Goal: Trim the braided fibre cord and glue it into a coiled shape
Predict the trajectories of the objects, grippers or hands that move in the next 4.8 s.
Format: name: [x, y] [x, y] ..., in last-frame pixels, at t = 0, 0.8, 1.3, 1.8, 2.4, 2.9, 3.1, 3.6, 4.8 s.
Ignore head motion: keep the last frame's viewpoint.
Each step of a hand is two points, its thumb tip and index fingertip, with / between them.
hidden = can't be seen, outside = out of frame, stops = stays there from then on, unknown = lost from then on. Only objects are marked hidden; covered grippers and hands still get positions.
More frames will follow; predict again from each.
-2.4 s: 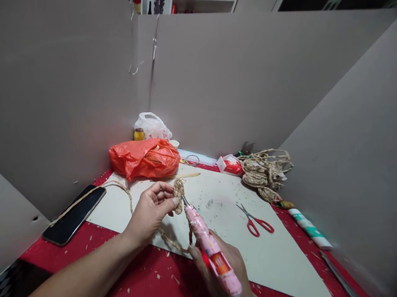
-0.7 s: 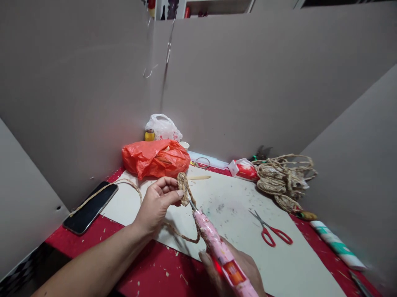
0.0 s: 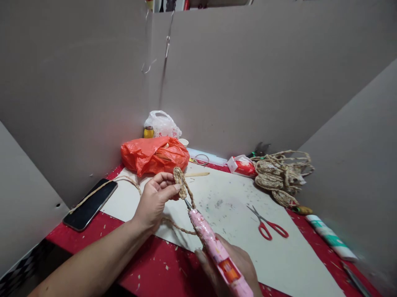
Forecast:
pink hot glue gun: [215, 248] [247, 229] [220, 211] [228, 209] stops
coiled braided fibre cord: [180, 182] [177, 181] [186, 187] [201, 206] [205, 213] [204, 210] [206, 208] [202, 212] [196, 202]
left hand: [182, 185]/[176, 180] [178, 183]/[173, 178] [187, 193]/[176, 184] [200, 211]/[186, 203] [204, 218]/[192, 209] [205, 215]/[193, 203] [208, 217]/[194, 202] [209, 221]/[194, 201] [200, 209]/[192, 186]
right hand: [199, 245]/[195, 247] [221, 227]/[217, 225] [221, 215]/[226, 213] [213, 213]/[209, 218] [217, 217]/[212, 219] [211, 213]/[208, 216] [209, 212]/[205, 213] [203, 214]/[202, 213] [199, 220]/[195, 210]

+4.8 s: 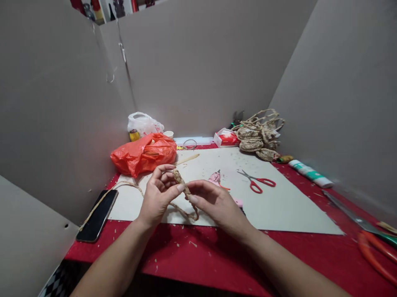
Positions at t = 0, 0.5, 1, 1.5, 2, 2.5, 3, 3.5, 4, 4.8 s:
coiled braided fibre cord: [181, 183] [189, 188] [190, 189] [191, 191] [185, 188] [187, 190] [196, 182] [195, 184] [194, 184] [185, 195]
left hand: [184, 187]/[174, 171] [192, 192]/[180, 171] [194, 195]/[181, 163] [194, 195]/[180, 167] [189, 192]/[175, 169] [191, 193]/[177, 169] [174, 174]/[171, 166] [172, 175]/[164, 168] [171, 173]/[169, 171] [193, 193]/[190, 188]
right hand: [187, 197]/[185, 190] [191, 199]/[188, 193] [192, 199]/[190, 193] [192, 199]/[187, 194] [188, 201]/[183, 189] [189, 202]/[185, 197] [202, 186]/[189, 190] [201, 189]/[191, 192] [200, 188]/[191, 192] [193, 196]/[190, 209]

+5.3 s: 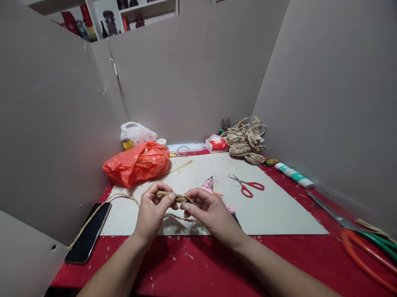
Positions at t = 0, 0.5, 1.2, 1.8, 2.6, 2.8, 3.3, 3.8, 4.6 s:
coiled braided fibre cord: [174, 197] [180, 202] [191, 201] [176, 213] [177, 208] [176, 210] [177, 208] [183, 202] [180, 192]
left hand: [175, 193]/[171, 194] [160, 183]/[170, 188] [160, 177]/[159, 189] [172, 186]/[173, 194] [173, 184]/[171, 192] [170, 182]/[169, 196] [177, 187]/[175, 185] [187, 204]/[184, 193] [181, 193]/[180, 187]
right hand: [181, 206]/[183, 203] [190, 201]/[189, 199] [194, 198]/[194, 196] [180, 211]/[185, 209] [183, 207]/[187, 206] [182, 208]/[186, 207] [184, 210]/[185, 207] [182, 204]/[183, 202] [186, 195]/[185, 194]

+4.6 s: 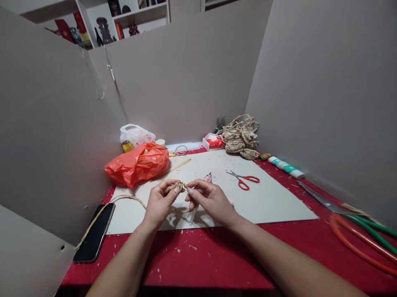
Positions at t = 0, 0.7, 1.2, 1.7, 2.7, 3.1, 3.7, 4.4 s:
pink hot glue gun: [208, 179] [207, 186] [207, 191] [248, 159] [221, 212] [221, 211] [219, 210] [217, 207]
coiled braided fibre cord: [181, 188] [157, 181] [161, 180] [158, 182] [173, 194] stops
left hand: [183, 188]/[181, 183] [163, 180]/[162, 177] [165, 180]/[165, 177] [165, 181]/[164, 178] [178, 193]/[176, 186] [178, 195]/[178, 188] stops
right hand: [187, 190]/[186, 189] [190, 189]/[189, 183] [210, 195]/[213, 192] [246, 168]/[243, 166] [208, 217]/[209, 218] [207, 214]/[208, 215] [208, 212]/[212, 218] [206, 210]/[211, 216]

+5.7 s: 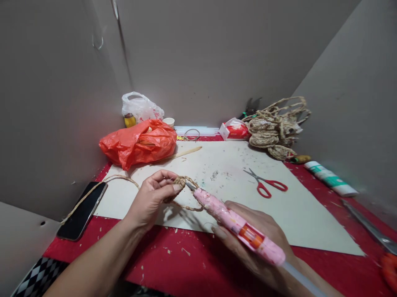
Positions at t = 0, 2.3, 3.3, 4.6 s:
pink hot glue gun: [233, 221] [245, 217] stops
coiled braided fibre cord: [179, 184] [153, 181] [158, 181] [164, 188]
left hand: [183, 186]/[178, 179] [160, 180]/[155, 173] [162, 183]/[155, 175] [169, 185]/[163, 174]
right hand: [217, 224]/[203, 209] [247, 211]/[250, 199] [169, 192]/[163, 188] [172, 186]/[173, 177]

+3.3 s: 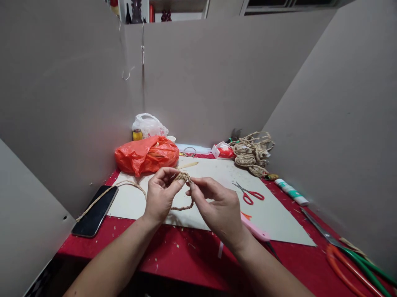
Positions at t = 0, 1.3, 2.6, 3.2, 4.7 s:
coiled braided fibre cord: [182, 178] [186, 184] [193, 185] [193, 182] [196, 188]
left hand: [185, 180]/[179, 175] [191, 181]/[183, 175] [192, 186]/[190, 176] [190, 180]/[186, 180] [206, 199]/[202, 198]
right hand: [191, 186]/[187, 183] [194, 181]/[191, 177] [199, 177]/[198, 180] [201, 180]/[193, 170] [205, 189]/[198, 179]

